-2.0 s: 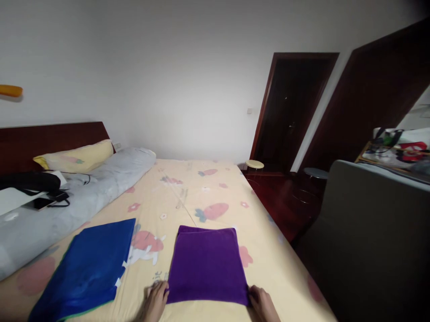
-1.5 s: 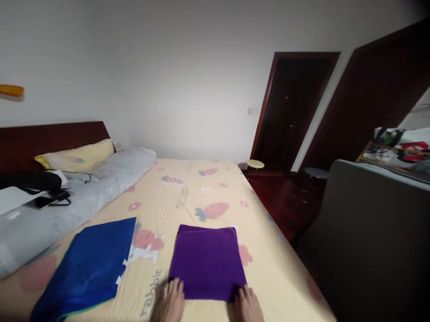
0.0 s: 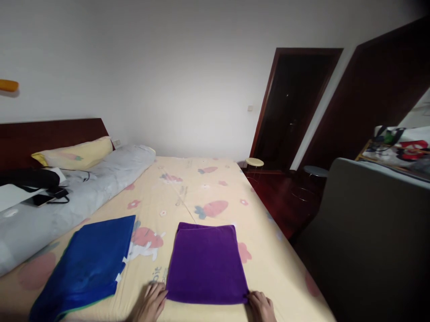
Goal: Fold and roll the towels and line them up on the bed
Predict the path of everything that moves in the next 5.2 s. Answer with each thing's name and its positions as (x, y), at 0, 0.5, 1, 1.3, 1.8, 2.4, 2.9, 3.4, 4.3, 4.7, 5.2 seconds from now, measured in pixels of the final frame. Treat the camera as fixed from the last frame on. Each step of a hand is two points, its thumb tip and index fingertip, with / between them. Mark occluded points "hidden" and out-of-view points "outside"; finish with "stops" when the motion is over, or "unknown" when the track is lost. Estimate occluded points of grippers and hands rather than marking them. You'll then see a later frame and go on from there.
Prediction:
left hand: (161, 298)/(170, 292) (164, 281)/(170, 271) (182, 290)/(189, 276) (197, 299)/(204, 279) (172, 291)/(182, 275) (161, 287)/(172, 283) (160, 293)/(168, 289) (167, 284)/(173, 271) (178, 289)/(182, 271) (166, 286)/(180, 270) (160, 296)/(174, 285)
right hand: (250, 304)/(243, 297) (245, 283)/(239, 274) (226, 288)/(222, 274) (209, 295)/(206, 277) (236, 296)/(234, 277) (241, 294)/(235, 282) (248, 290)/(242, 288) (236, 287)/(232, 276) (231, 295)/(229, 274) (239, 286)/(233, 273) (248, 295)/(240, 291)

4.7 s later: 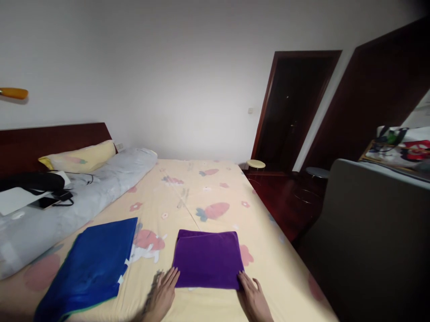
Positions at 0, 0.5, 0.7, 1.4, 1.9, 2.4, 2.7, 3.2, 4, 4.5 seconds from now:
purple towel: (208, 259) (208, 270) (208, 263) (209, 263) (209, 259) (209, 262) (208, 261) (210, 274) stops
left hand: (167, 289)/(181, 272) (162, 299)/(176, 287) (165, 279)/(171, 274) (180, 286)/(185, 269) (204, 287)/(210, 267) (172, 283)/(178, 265) (164, 281)/(178, 266) (166, 284)/(173, 274) (187, 293)/(193, 274) (191, 297)/(199, 268)
right hand: (241, 290)/(235, 276) (250, 298)/(242, 295) (247, 283)/(242, 276) (235, 291)/(235, 273) (209, 288)/(206, 268) (239, 288)/(236, 269) (246, 286)/(238, 273) (249, 288)/(246, 283) (226, 294)/(224, 275) (222, 293)/(222, 272)

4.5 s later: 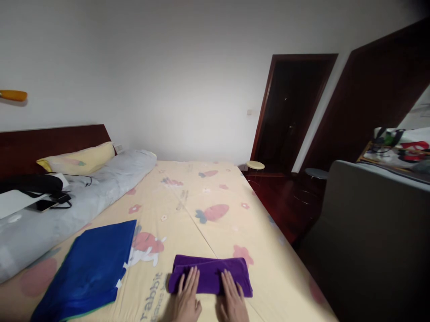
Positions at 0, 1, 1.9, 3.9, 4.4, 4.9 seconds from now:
purple towel: (210, 276) (208, 266) (209, 262) (276, 215) (282, 217) (279, 249)
left hand: (191, 301)/(198, 271) (175, 268)/(178, 263) (188, 271)/(193, 253) unknown
right hand: (222, 297)/(222, 275) (244, 273)/(239, 264) (225, 273)/(223, 257) (280, 201)/(274, 196) (290, 194)/(282, 189) (312, 283)/(297, 272)

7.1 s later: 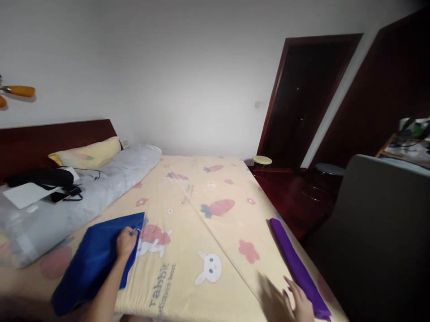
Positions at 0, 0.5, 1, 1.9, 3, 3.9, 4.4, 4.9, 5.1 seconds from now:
teal-blue towel: (101, 259) (105, 258) (105, 258) (210, 281) (212, 263) (213, 264) (213, 265) stops
left hand: (134, 231)/(133, 232) (142, 256)/(141, 256) (134, 236)/(137, 237) (184, 248)/(186, 242) (157, 226)/(155, 224) (135, 272)/(137, 267) (144, 278)/(140, 281) (142, 278)/(140, 270) (181, 267)/(184, 253)
right hand: (284, 292)/(283, 279) (272, 293)/(271, 282) (275, 294)/(272, 284) (268, 259)/(266, 259) (272, 241)/(275, 239) unknown

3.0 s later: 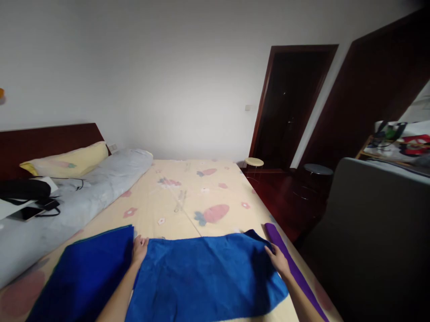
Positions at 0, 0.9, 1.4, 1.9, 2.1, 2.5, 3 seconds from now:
left hand: (146, 239)/(144, 237) (120, 297)/(123, 290) (131, 303)/(126, 307) (128, 304)/(126, 293) (173, 286)/(176, 268) (166, 291)/(165, 273) (172, 278)/(175, 258)

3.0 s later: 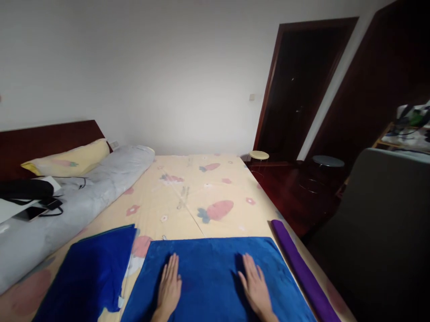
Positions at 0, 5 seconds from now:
teal-blue towel: (212, 282) (217, 267)
left hand: (176, 276)/(178, 257) (216, 240)/(213, 237)

